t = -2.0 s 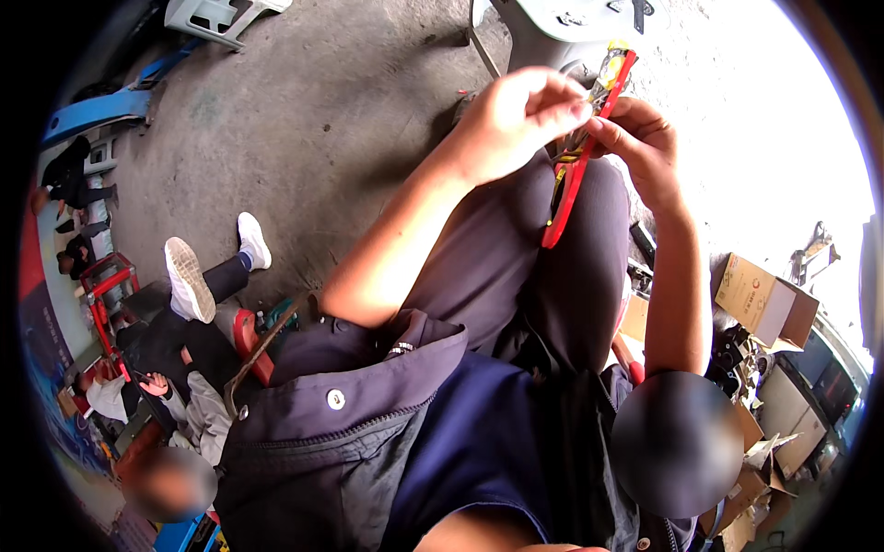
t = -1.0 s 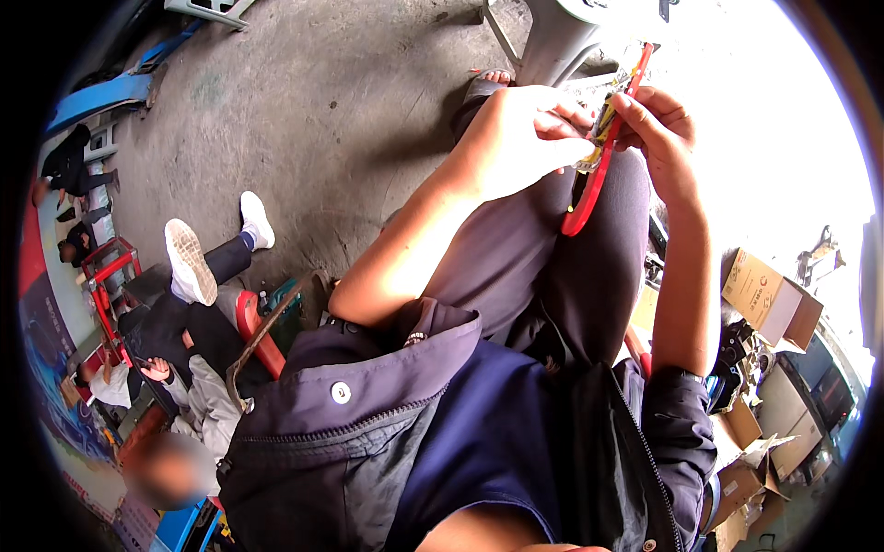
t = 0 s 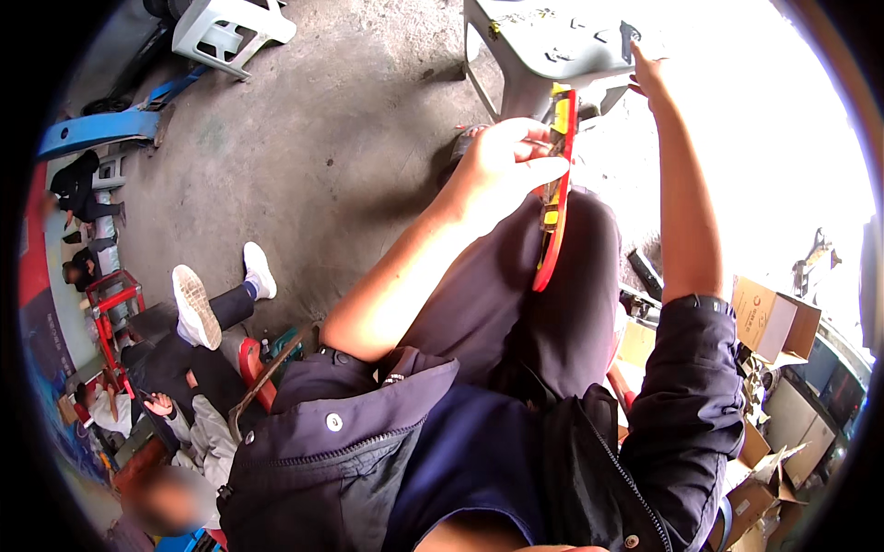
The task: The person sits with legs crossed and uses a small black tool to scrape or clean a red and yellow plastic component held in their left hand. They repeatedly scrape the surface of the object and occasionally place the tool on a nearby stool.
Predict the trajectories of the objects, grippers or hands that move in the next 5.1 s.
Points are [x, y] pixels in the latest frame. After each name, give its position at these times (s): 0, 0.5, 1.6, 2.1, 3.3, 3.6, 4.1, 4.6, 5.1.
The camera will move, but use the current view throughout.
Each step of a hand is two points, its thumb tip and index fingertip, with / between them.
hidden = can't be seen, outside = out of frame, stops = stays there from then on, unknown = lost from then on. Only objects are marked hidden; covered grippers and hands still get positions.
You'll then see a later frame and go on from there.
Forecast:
red and yellow plastic emblem strip: [559, 155] [577, 159] [580, 169] [566, 153] [518, 138] [457, 109] [508, 142] [527, 155] [498, 150]
small black blade: [627, 40] [650, 80] [587, 219] [674, 180] [624, 56] stops
left hand: [562, 160]/[561, 148] [587, 145]/[586, 146] [600, 149]/[591, 156] [581, 140]/[581, 141] [515, 135]/[508, 134] [448, 90]/[454, 93] [498, 116]/[500, 115] [528, 163]/[532, 155] [499, 141]/[506, 128]
right hand: [628, 37]/[636, 50] [651, 82]/[647, 87] [631, 249]/[608, 215] [686, 199]/[689, 183] [544, 204]/[546, 208] [553, 211]/[560, 184] [567, 181]/[548, 184] [588, 191]/[557, 193] [591, 189]/[585, 184]

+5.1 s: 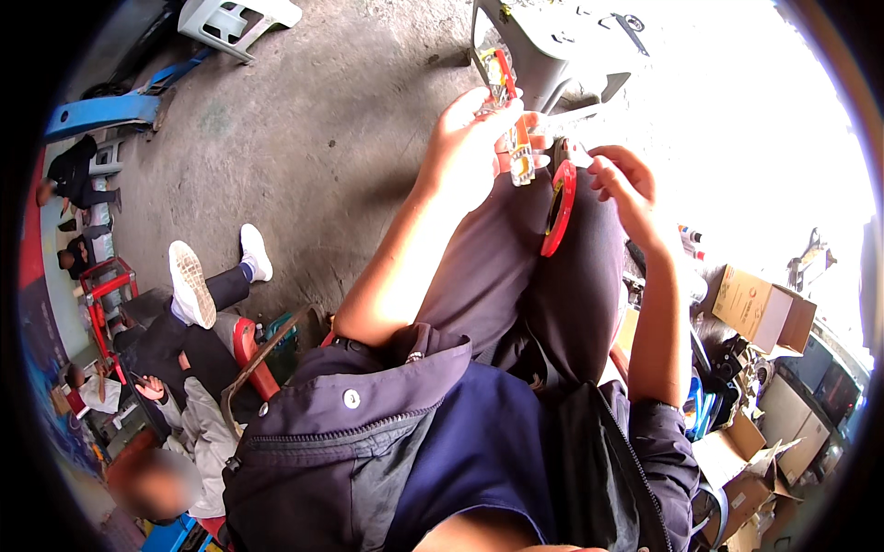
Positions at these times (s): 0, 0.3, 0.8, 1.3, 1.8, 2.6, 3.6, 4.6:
red and yellow plastic emblem strip: [510, 115] [517, 118] [537, 112] [570, 110] [571, 110] [572, 114] [575, 134] [577, 142]
left hand: [512, 105]/[518, 95] [523, 116]/[524, 99] [546, 134]/[551, 116] [564, 140]/[580, 138] [567, 141]/[578, 132] [567, 143]/[584, 130] [564, 177]/[562, 145] [549, 160]/[566, 143]
right hand: [597, 157]/[590, 154] [564, 171]/[567, 163] [582, 173]/[578, 164] [586, 163]/[582, 151] [585, 166]/[583, 152] [592, 153]/[605, 133] [584, 164]/[577, 153] [640, 31]/[666, 40]

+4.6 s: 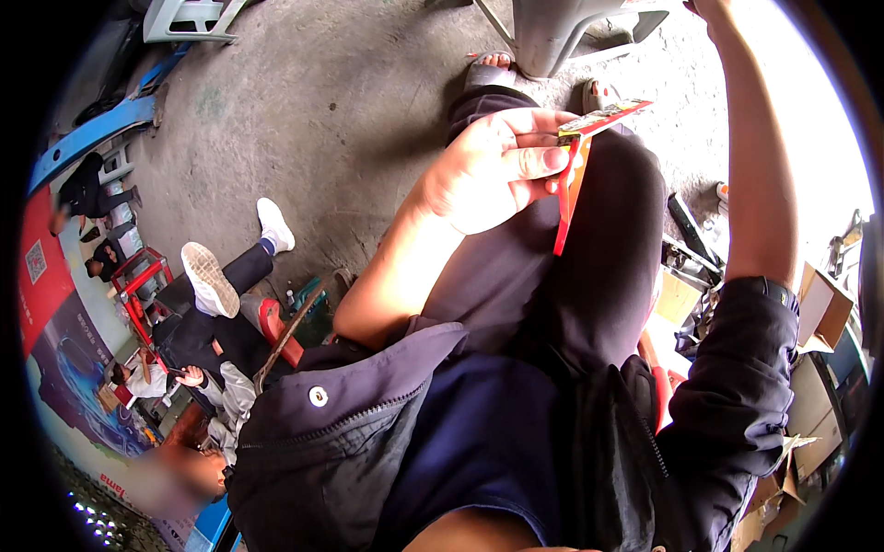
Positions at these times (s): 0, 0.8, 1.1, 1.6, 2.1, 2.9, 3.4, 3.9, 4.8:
red and yellow plastic emblem strip: [599, 121] [578, 160] [588, 181] [585, 186] [577, 190] [554, 25] [536, 31] [577, 326] [571, 240]
small black blade: hidden hidden [587, 251] [553, 256] [656, 197] [662, 184] [735, 139] [800, 490] [760, 538]
left hand: [557, 151]/[584, 119] [583, 146]/[594, 126] [596, 172]/[609, 140] [596, 182]/[610, 147] [584, 187]/[604, 146] [560, 36]/[552, 12] [507, 10]/outside [520, 304]/[591, 189] [571, 338]/[603, 248]
right hand: outside [697, 225]/[683, 202] [685, 248]/[650, 220] [667, 261]/[628, 223] [727, 223]/[706, 191] [695, 203]/[698, 187] [717, 159]/[724, 155] [747, 355]/[780, 330] [745, 389]/[764, 380]

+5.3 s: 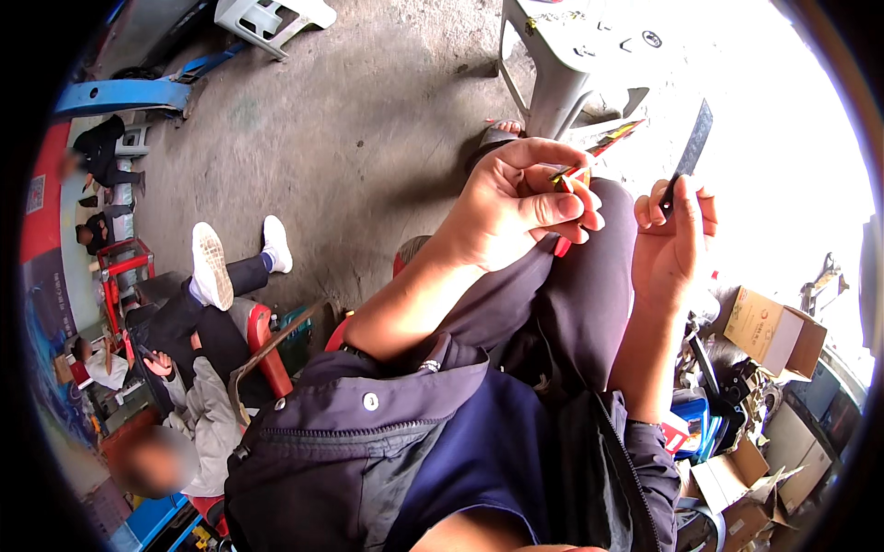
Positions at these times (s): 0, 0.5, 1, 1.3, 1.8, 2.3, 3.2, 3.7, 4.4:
red and yellow plastic emblem strip: [594, 152] [570, 176] [564, 187] [572, 158] [593, 171] [590, 181] [593, 187] [585, 179] [584, 184]
small black blade: [689, 152] [680, 144] [688, 150] [688, 154] [567, 231] [568, 248] [572, 257] [604, 220] [583, 242]
left hand: [568, 200]/[583, 159] [556, 191]/[582, 145] [552, 186]/[581, 140] [562, 153]/[561, 132] [565, 165]/[583, 152] [571, 186]/[579, 156] [577, 188]/[581, 149] [572, 184]/[569, 142] [572, 189]/[568, 149]
right hand: [686, 186]/[686, 181] [681, 173]/[677, 172] [687, 179]/[683, 175] [662, 184]/[674, 177] [602, 220]/[606, 219] [610, 232]/[616, 224] [611, 223]/[620, 223] [639, 213]/[636, 213] [620, 219]/[624, 220]

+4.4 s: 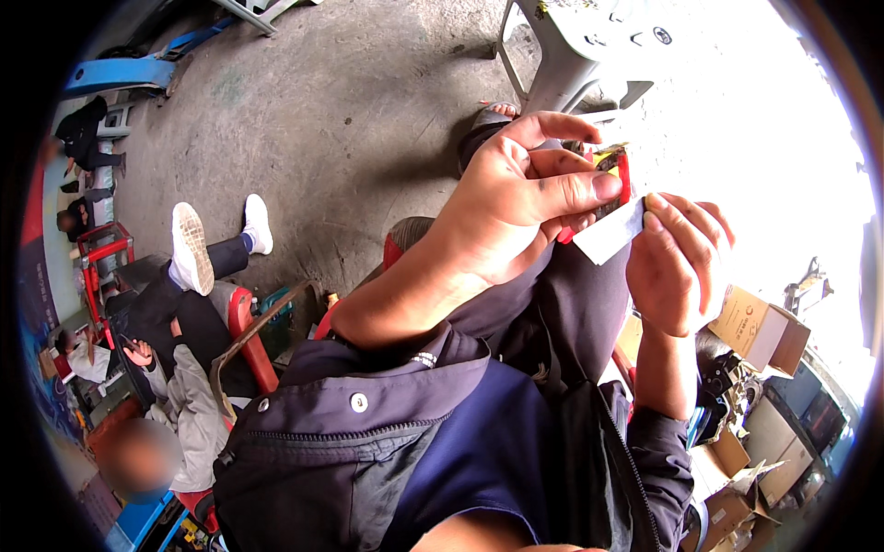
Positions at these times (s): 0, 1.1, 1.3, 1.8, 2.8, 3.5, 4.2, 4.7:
red and yellow plastic emblem strip: [612, 172] [613, 196] [613, 187] [550, 96] [572, 129] [581, 142] [549, 188] [555, 200]
small black blade: [610, 232] [656, 186] [690, 189] [715, 187] [650, 29] [650, 29] [650, 29] hidden
red tape roll: [566, 232] [566, 232] [566, 232] [566, 232] [566, 232] [566, 232] [577, 198] [578, 196]
left hand: [603, 177]/[595, 135] [608, 201]/[590, 131] [606, 198]/[586, 123] [556, 130]/[549, 102] [580, 151]/[580, 91] [560, 88]/[576, 78] [555, 137]/[573, 145] [564, 155]/[579, 158]
right hand: [642, 211]/[652, 213] [664, 192]/[667, 195] [681, 193]/[696, 193] [714, 186]/[715, 186] [609, 101]/[605, 77] [584, 104]/[589, 94] [598, 186]/[604, 180] [599, 182]/[614, 156]

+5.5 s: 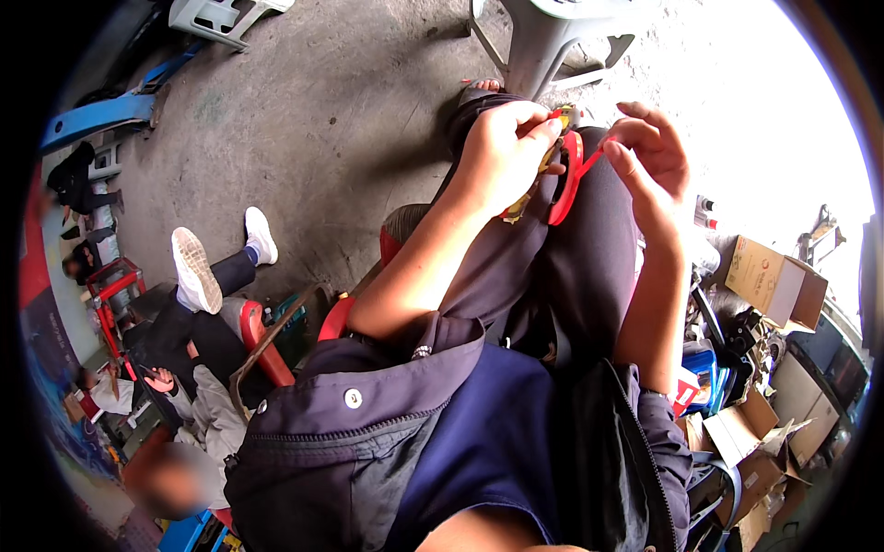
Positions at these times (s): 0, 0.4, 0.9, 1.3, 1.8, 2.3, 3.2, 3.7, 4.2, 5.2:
red and yellow plastic emblem strip: [539, 166] [553, 178] [547, 157] [584, 123] [548, 20] [594, 118] [593, 127] [590, 125] [571, 132] [569, 133]
left hand: [559, 126]/[565, 133] [572, 141]/[581, 143] [556, 115]/[570, 117] [585, 113]/[589, 111] [549, 35]/[547, 22] [589, 115]/[589, 106] [587, 125]/[589, 112] [595, 143]/[589, 123] [590, 137]/[590, 136] [591, 166]/[591, 143]
right hand: [606, 146]/[620, 103] [609, 119]/[619, 87] [618, 125]/[629, 95] [617, 132]/[627, 91] [616, 152]/[623, 108] [623, 125]/[630, 94] [618, 109]/[625, 86] [614, 105]/[626, 79] [654, 28]/[665, 31] [628, 2]/[638, 12]

